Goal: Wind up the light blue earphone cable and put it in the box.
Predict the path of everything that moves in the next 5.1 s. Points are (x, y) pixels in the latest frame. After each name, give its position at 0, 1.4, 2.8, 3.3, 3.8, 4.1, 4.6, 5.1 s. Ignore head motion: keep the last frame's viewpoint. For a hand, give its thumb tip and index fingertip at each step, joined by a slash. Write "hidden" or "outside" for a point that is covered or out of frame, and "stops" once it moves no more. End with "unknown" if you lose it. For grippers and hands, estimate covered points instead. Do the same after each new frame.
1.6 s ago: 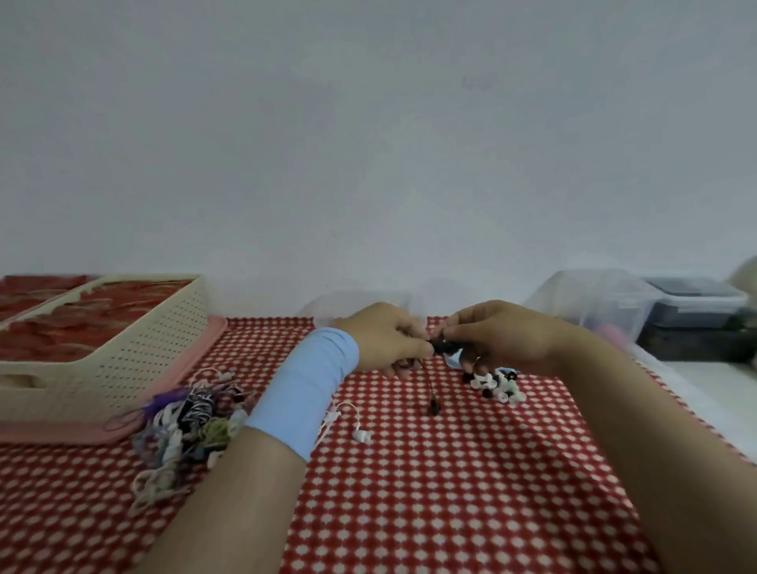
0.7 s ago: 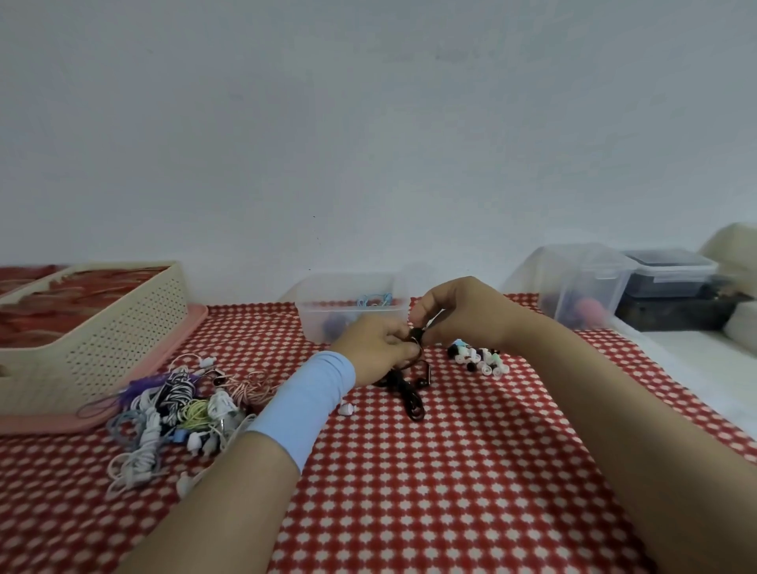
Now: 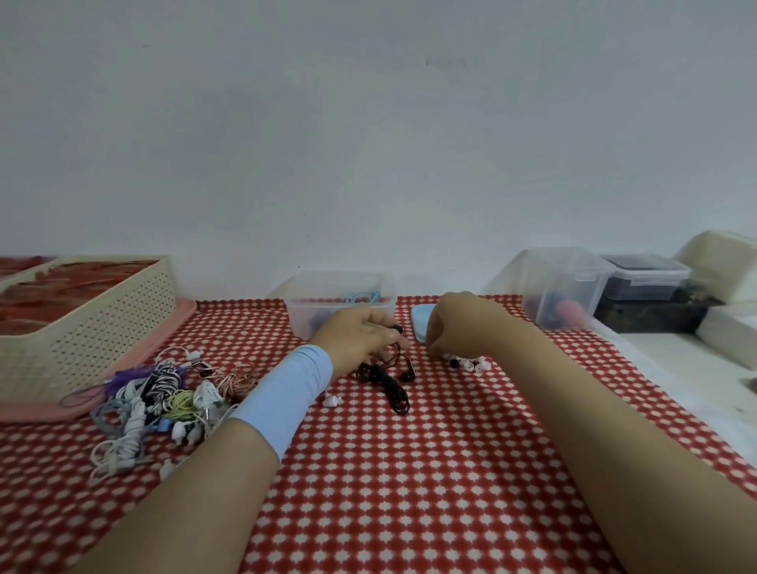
black earphones: (387, 381) (392, 376) (398, 377) (396, 373) (395, 373) (396, 371) (400, 373) (403, 374)
left hand: (396, 330)/(401, 324) (384, 313)/(395, 308) (394, 320)/(403, 312) (393, 311)/(399, 319) (395, 317)/(402, 320) (396, 318)/(404, 314) (396, 319)/(404, 311) (397, 311)/(401, 314)
right hand: (429, 346)/(430, 342) (395, 306)/(385, 306) (400, 315)/(394, 314) stops

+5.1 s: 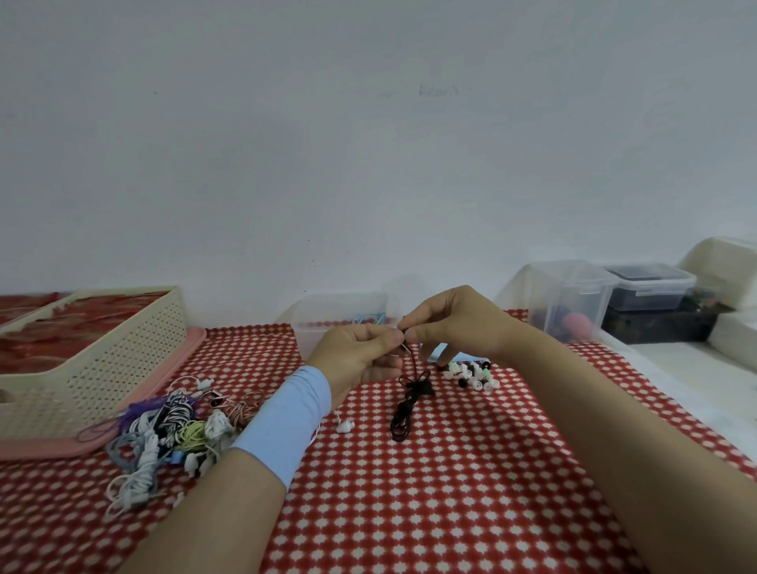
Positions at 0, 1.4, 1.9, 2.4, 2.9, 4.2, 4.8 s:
black earphones: (410, 396) (412, 399) (408, 400) (404, 405) (395, 395) (389, 386) (387, 386)
left hand: (402, 333)/(406, 336) (391, 351)/(392, 347) (389, 335)/(393, 340) (425, 368)/(405, 384) (408, 335)/(415, 342) (392, 308)/(409, 313) (388, 314)/(393, 319)
right hand: (407, 334)/(399, 331) (456, 390)/(453, 381) (442, 362)/(437, 364) (440, 361)/(429, 362) (424, 339)/(419, 336) (405, 313)/(392, 313) (399, 324)/(395, 318)

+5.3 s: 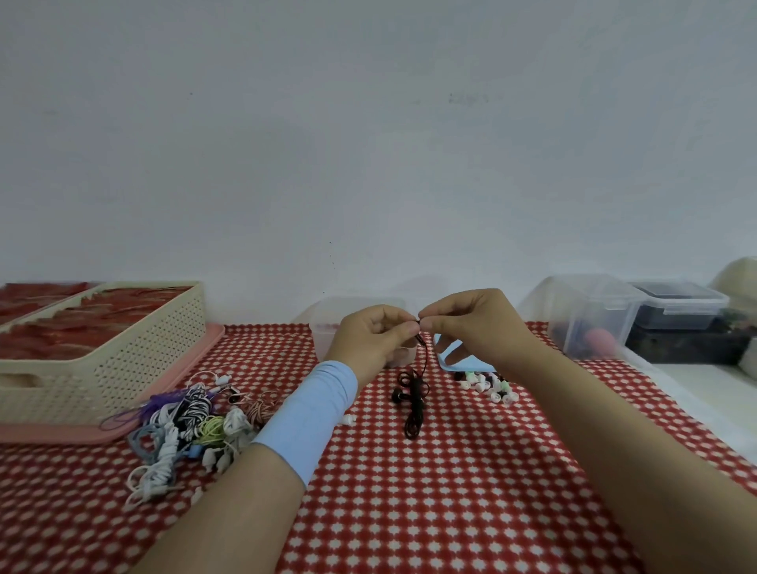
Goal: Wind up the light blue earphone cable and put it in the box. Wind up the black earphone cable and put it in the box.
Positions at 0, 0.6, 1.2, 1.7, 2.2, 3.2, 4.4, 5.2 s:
black earphones: (414, 394) (413, 392) (415, 392) (410, 399) (403, 301) hidden hidden hidden
white earphones: (209, 379) (209, 379) (209, 379) (209, 379) hidden hidden (212, 355) (258, 308)
purple earphones: (161, 402) (161, 402) (161, 402) (161, 402) (161, 402) (161, 402) (161, 402) (254, 362)
left hand: (415, 327)/(417, 324) (413, 328)/(414, 320) (411, 330)/(418, 320) (399, 344)/(404, 334) (361, 271)/(372, 262) (298, 378)/(304, 364) (198, 344)/(225, 323) (258, 308)/(264, 294)
right hand: (422, 322)/(420, 319) (422, 322)/(417, 322) (428, 326)/(417, 333) (403, 393)/(423, 389) (412, 304)/(402, 297) (334, 352)/(328, 366) (243, 347)/(234, 347) (279, 302)/(272, 312)

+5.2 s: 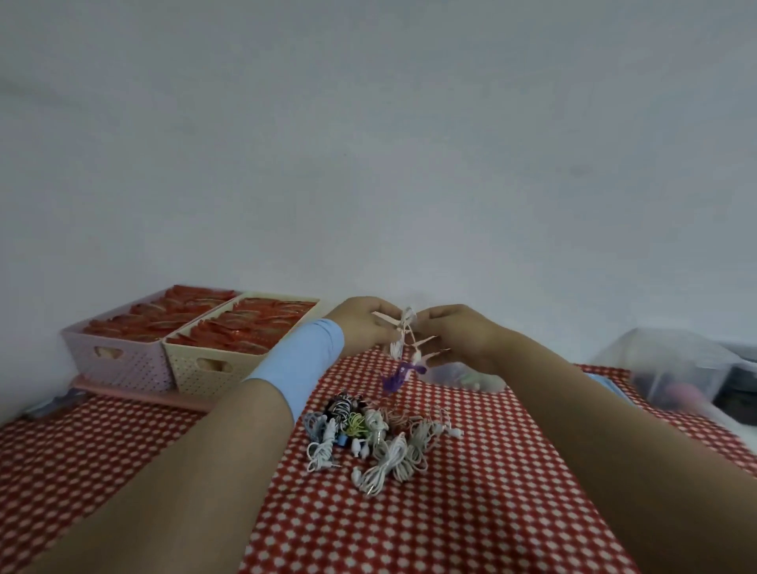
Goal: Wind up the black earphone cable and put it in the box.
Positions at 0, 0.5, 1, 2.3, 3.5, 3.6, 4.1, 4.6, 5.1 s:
white earphones: (403, 333) (517, 358) (517, 375) (571, 434) (526, 414) (526, 412) (529, 410) stops
purple earphones: (400, 375) (531, 438) (538, 439) (510, 410) stops
left hand: (401, 332)/(403, 321) (512, 369)/(490, 326) (519, 450)/(515, 414) (569, 429)/(570, 424) (533, 377)/(538, 372) (530, 370)/(536, 370) (530, 363)/(543, 368) (530, 364)/(542, 371) (532, 371)/(543, 376)
right hand: (413, 329)/(406, 336) (507, 346)/(496, 345) (526, 371)/(520, 375) (581, 434)/(584, 420) (551, 383)/(543, 376) (549, 377)/(541, 373) (543, 366)/(531, 366) stops

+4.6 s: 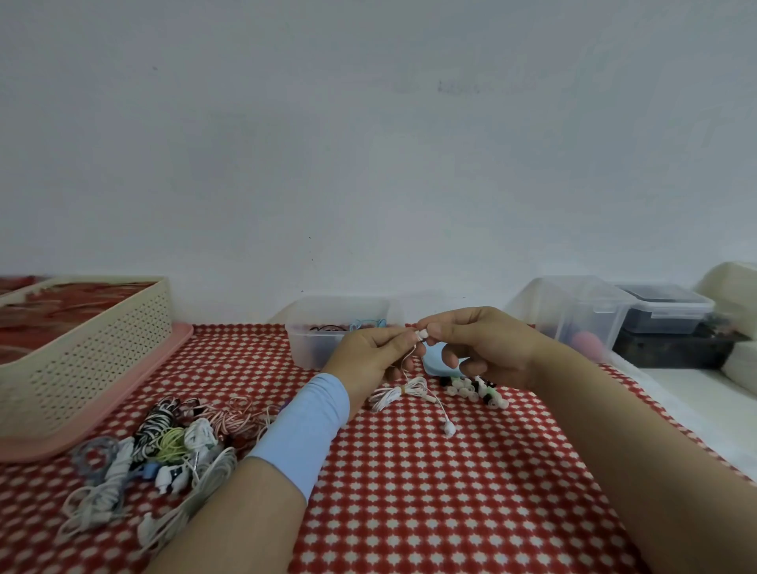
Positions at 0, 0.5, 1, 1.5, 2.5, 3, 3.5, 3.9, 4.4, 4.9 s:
white earphones: (408, 389) (409, 389) (410, 388) (412, 392) (420, 396) (406, 393) (392, 390) (391, 388) (401, 385) (407, 386)
left hand: (415, 331)/(428, 338) (417, 339)/(430, 344) (412, 326)/(424, 342) (419, 332)/(427, 350) (410, 408)/(409, 397) (458, 424)/(466, 419) (407, 324)/(413, 346) (413, 330)/(422, 324) (413, 330)/(425, 330) (416, 333)/(427, 330)
right hand: (428, 334)/(414, 336) (427, 338)/(415, 339) (422, 337)/(419, 332) (426, 329)/(419, 335) (446, 395)/(439, 389) (454, 360)/(444, 356) (437, 328)/(429, 328) (427, 327)/(418, 327) (428, 330)/(419, 331) (426, 334)/(415, 334)

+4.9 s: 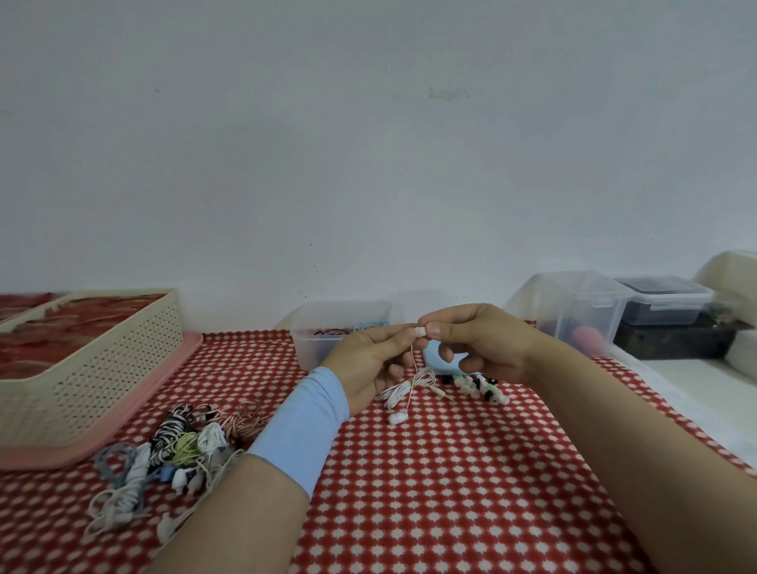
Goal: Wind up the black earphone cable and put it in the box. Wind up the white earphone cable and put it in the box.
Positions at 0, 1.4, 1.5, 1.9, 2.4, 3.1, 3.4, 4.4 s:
white earphones: (408, 386) (407, 388) (407, 389) (414, 394) (415, 392) (383, 345) (355, 282) (314, 328)
left hand: (415, 334)/(426, 331) (412, 337)/(421, 338) (412, 341)/(422, 341) (410, 348)/(418, 350) (409, 348)/(410, 347) (372, 346)/(374, 340) (328, 262)/(329, 268) (289, 325)/(294, 327)
right hand: (425, 334)/(414, 335) (422, 335)/(410, 334) (420, 340)/(409, 339) (419, 351)/(405, 345) (415, 349)/(407, 347) (395, 346)/(392, 344) (359, 273)/(351, 273) (322, 306)/(300, 319)

